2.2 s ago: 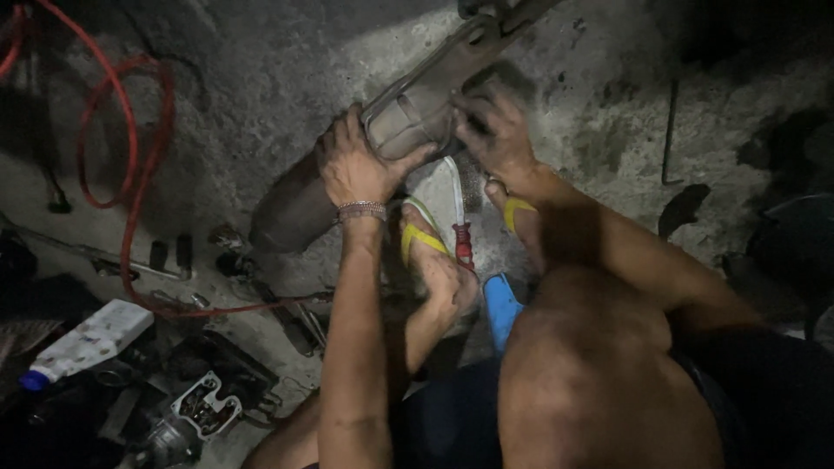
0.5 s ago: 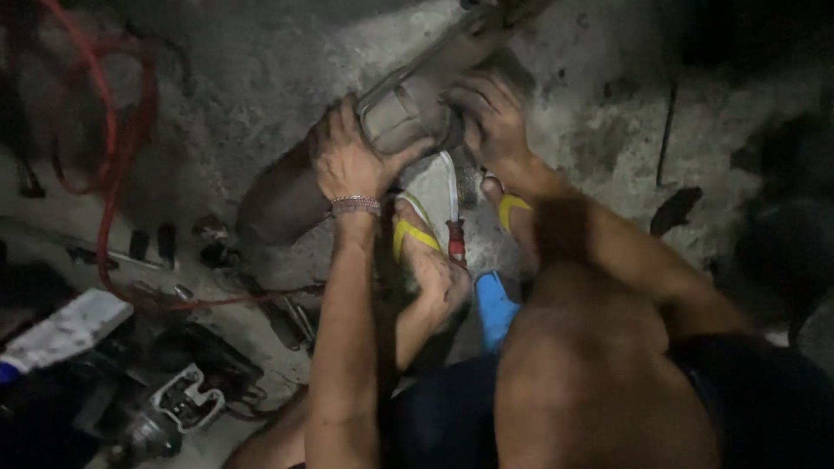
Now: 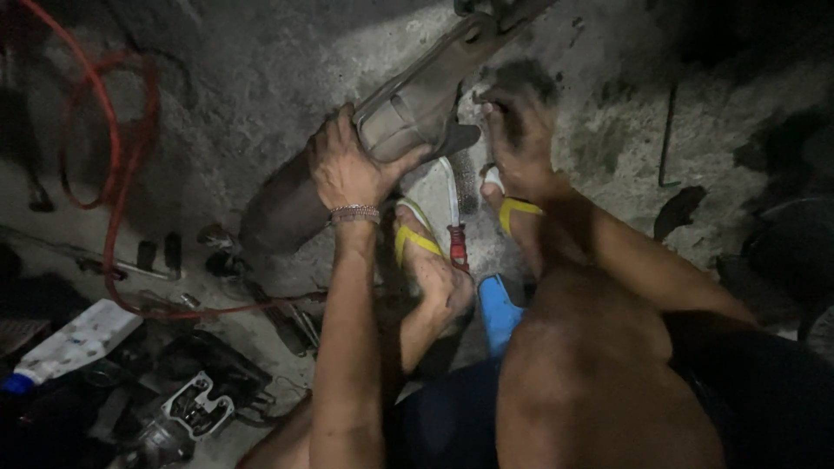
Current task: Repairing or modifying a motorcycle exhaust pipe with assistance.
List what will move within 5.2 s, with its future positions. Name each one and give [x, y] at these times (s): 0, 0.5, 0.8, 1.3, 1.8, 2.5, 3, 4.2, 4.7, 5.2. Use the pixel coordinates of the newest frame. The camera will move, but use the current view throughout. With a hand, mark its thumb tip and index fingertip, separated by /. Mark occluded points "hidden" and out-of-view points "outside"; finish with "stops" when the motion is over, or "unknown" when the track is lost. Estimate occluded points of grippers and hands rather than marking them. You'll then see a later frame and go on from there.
small tan piece of sandpaper: hidden hidden hidden hidden hidden [468, 105] [468, 106] hidden [484, 137] [464, 101]
right hand: [492, 109]/[491, 92] [452, 107]/[451, 87] [454, 111]/[463, 80] [450, 111]/[457, 90] [455, 106]/[463, 90] [488, 96]/[480, 93] [473, 94]/[480, 92] [451, 103]/[456, 90] [460, 134]/[467, 118] [472, 98]/[487, 78]

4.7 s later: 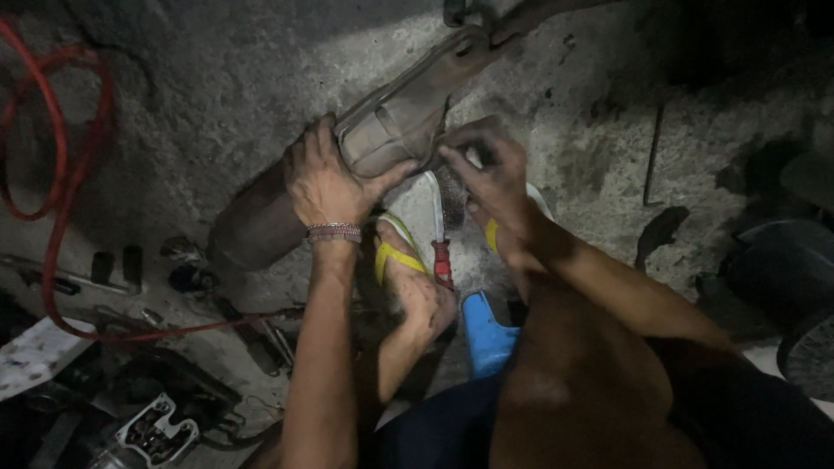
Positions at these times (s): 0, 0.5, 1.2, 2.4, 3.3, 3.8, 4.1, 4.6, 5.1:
rusty motorcycle exhaust muffler: [366, 147] [364, 146] [366, 146] [364, 146] [358, 146] [354, 134] [343, 142] [344, 144] [345, 158]
wire brush with red handle: [440, 236] [440, 236] [440, 236] [440, 236] [439, 233] [474, 269] [485, 224] [466, 114] [376, 128]
small tan piece of sandpaper: [472, 155] [452, 118] [468, 115] [452, 120] [509, 135] stops
left hand: [414, 168]/[325, 115] [412, 168]/[324, 115] [416, 170]/[324, 115] [410, 170]/[322, 118] [404, 165]/[318, 112] [384, 153]/[311, 107] [377, 156]/[312, 120] [378, 160]/[310, 120] [377, 158]/[317, 143]
right hand: [447, 153]/[456, 137] [461, 117]/[477, 98] [453, 114]/[461, 95] [455, 110]/[458, 98] [439, 270]/[445, 265] [474, 300]/[468, 281] [544, 265]/[516, 207] [471, 132]/[487, 143] [403, 138]/[402, 118]

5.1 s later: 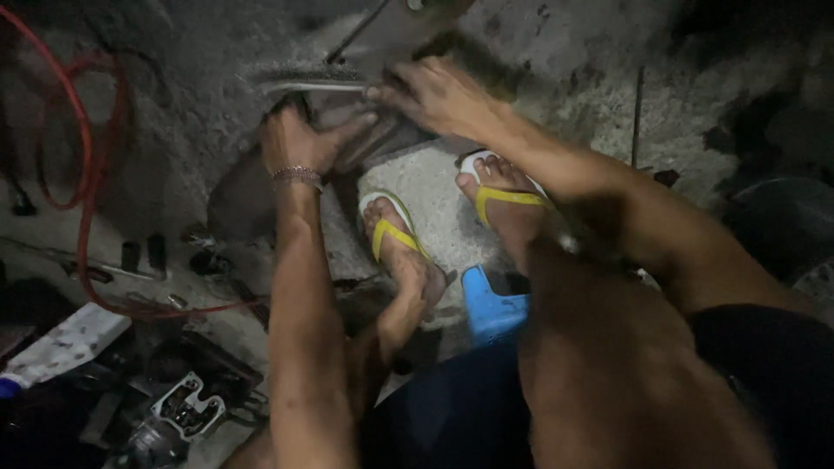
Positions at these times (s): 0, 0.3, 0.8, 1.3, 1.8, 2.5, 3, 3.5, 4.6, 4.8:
rusty motorcycle exhaust muffler: [339, 124] [339, 116] [348, 113] [341, 106] [332, 103] [339, 97] [345, 90] [343, 93] stops
wire brush with red handle: [365, 89] [515, 94] [484, 82] [498, 88] [473, 76] [527, 67] [485, 88] [451, 102] [526, 69] [551, 41]
left hand: [367, 120]/[312, 113] [374, 128]/[305, 90] [379, 129]/[303, 87] [367, 119]/[303, 92] [358, 108]/[308, 80] [366, 108]/[307, 84] [367, 100]/[311, 76] [366, 106]/[309, 91] [369, 109]/[305, 86] [367, 111]/[306, 95]
right hand: [390, 95]/[390, 79] [521, 100]/[538, 103] [491, 98]/[507, 106] [499, 101]/[503, 108] [476, 92]/[498, 106] [535, 85]/[526, 79] [501, 101]/[500, 106] [450, 96]/[460, 88] [542, 82]/[542, 73] [536, 79]/[547, 87]

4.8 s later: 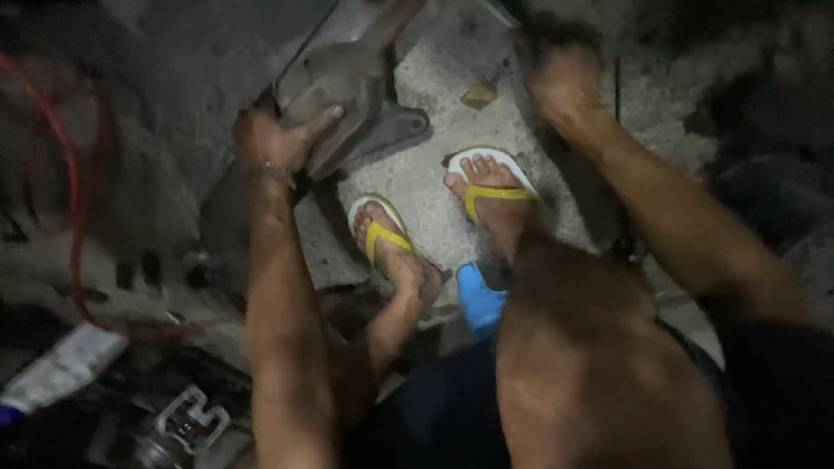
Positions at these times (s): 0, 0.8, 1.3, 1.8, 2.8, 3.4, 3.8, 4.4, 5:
wire brush with red handle: [516, 29] [433, 72] [474, 49] [451, 53] [431, 29] [425, 53] [441, 24] [444, 76] [445, 54]
left hand: [338, 115]/[278, 104] [345, 111]/[285, 100] [351, 113]/[288, 99] [351, 115]/[285, 104] [354, 120]/[287, 111] [348, 122]/[289, 130] [349, 122]/[279, 103] [348, 118]/[288, 117] [351, 122]/[281, 106]
right hand: [506, 68]/[518, 74] [429, 82]/[465, 93] [468, 59]/[495, 95] [465, 87]/[464, 65] [441, 52]/[439, 36] [429, 73]/[440, 76] [460, 55]/[443, 26] [461, 115]/[446, 82] [462, 66]/[469, 110]

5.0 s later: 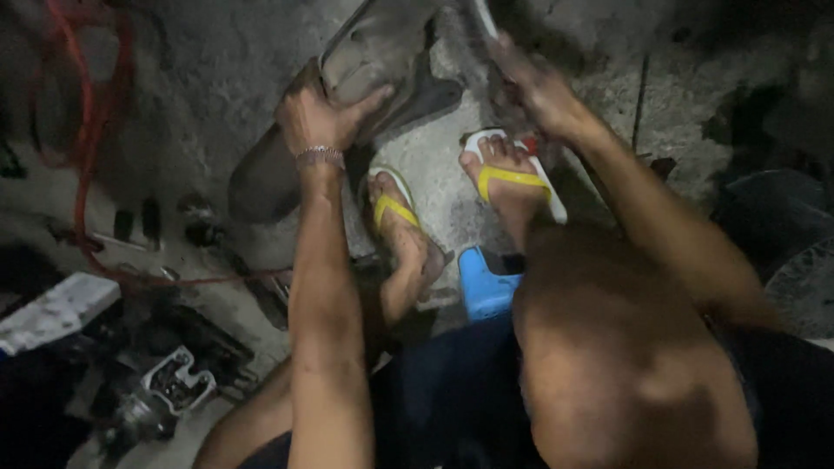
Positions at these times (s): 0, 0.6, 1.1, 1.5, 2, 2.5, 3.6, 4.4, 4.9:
rusty motorcycle exhaust muffler: [356, 83] [355, 87] [357, 93] [355, 87] [355, 96] [349, 100] [353, 105] [349, 104] [349, 114]
wire brush with red handle: [493, 35] [509, 54] [470, 32] [503, 26] [461, 88] [424, 59] [428, 61] [403, 60] [392, 67]
left hand: [386, 94]/[315, 70] [385, 98]/[312, 76] [391, 100]/[314, 68] [388, 97]/[312, 66] [393, 100]/[320, 72] [391, 104]/[318, 76] [396, 111]/[317, 70] [393, 114]/[312, 77] [393, 122]/[312, 82]
right hand: [511, 49]/[507, 97] [524, 69]/[524, 75] [474, 76]/[478, 68] [512, 58]/[520, 59] [468, 95]/[481, 87] [426, 74]/[470, 70] [461, 65]/[514, 71] [437, 90]/[414, 56] [409, 76]/[411, 74]

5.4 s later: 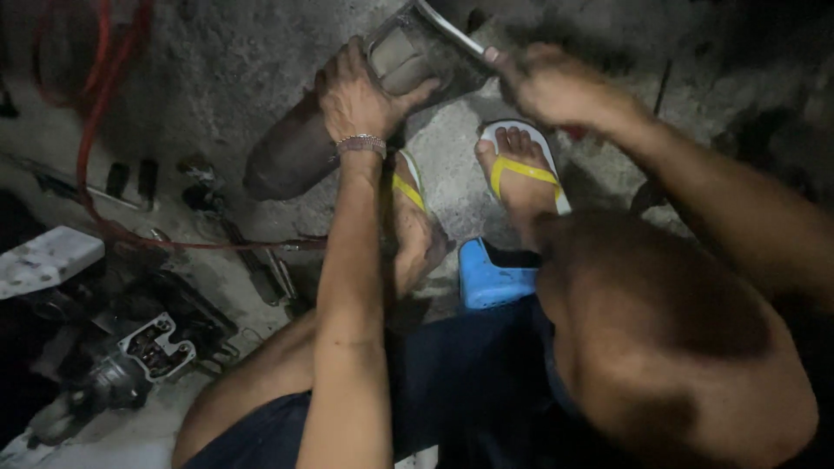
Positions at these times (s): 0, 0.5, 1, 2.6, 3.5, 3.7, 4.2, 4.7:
rusty motorcycle exhaust muffler: [388, 76] [385, 71] [390, 62] [389, 83] [384, 81] [375, 93] [389, 80] [374, 95]
wire brush with red handle: [486, 53] [494, 51] [496, 35] [646, 19] [468, 27] [434, 29] outside [459, 62]
left hand: [434, 87]/[355, 36] [432, 82]/[350, 30] [438, 83]/[355, 32] [431, 88]/[348, 34] [397, 130]/[338, 46] [382, 134]/[337, 54] [370, 150]/[325, 59] [372, 150]/[319, 66]
right hand: [500, 62]/[525, 108] [522, 75]/[535, 107] [504, 36]/[520, 39] [557, 58]/[584, 38] unknown

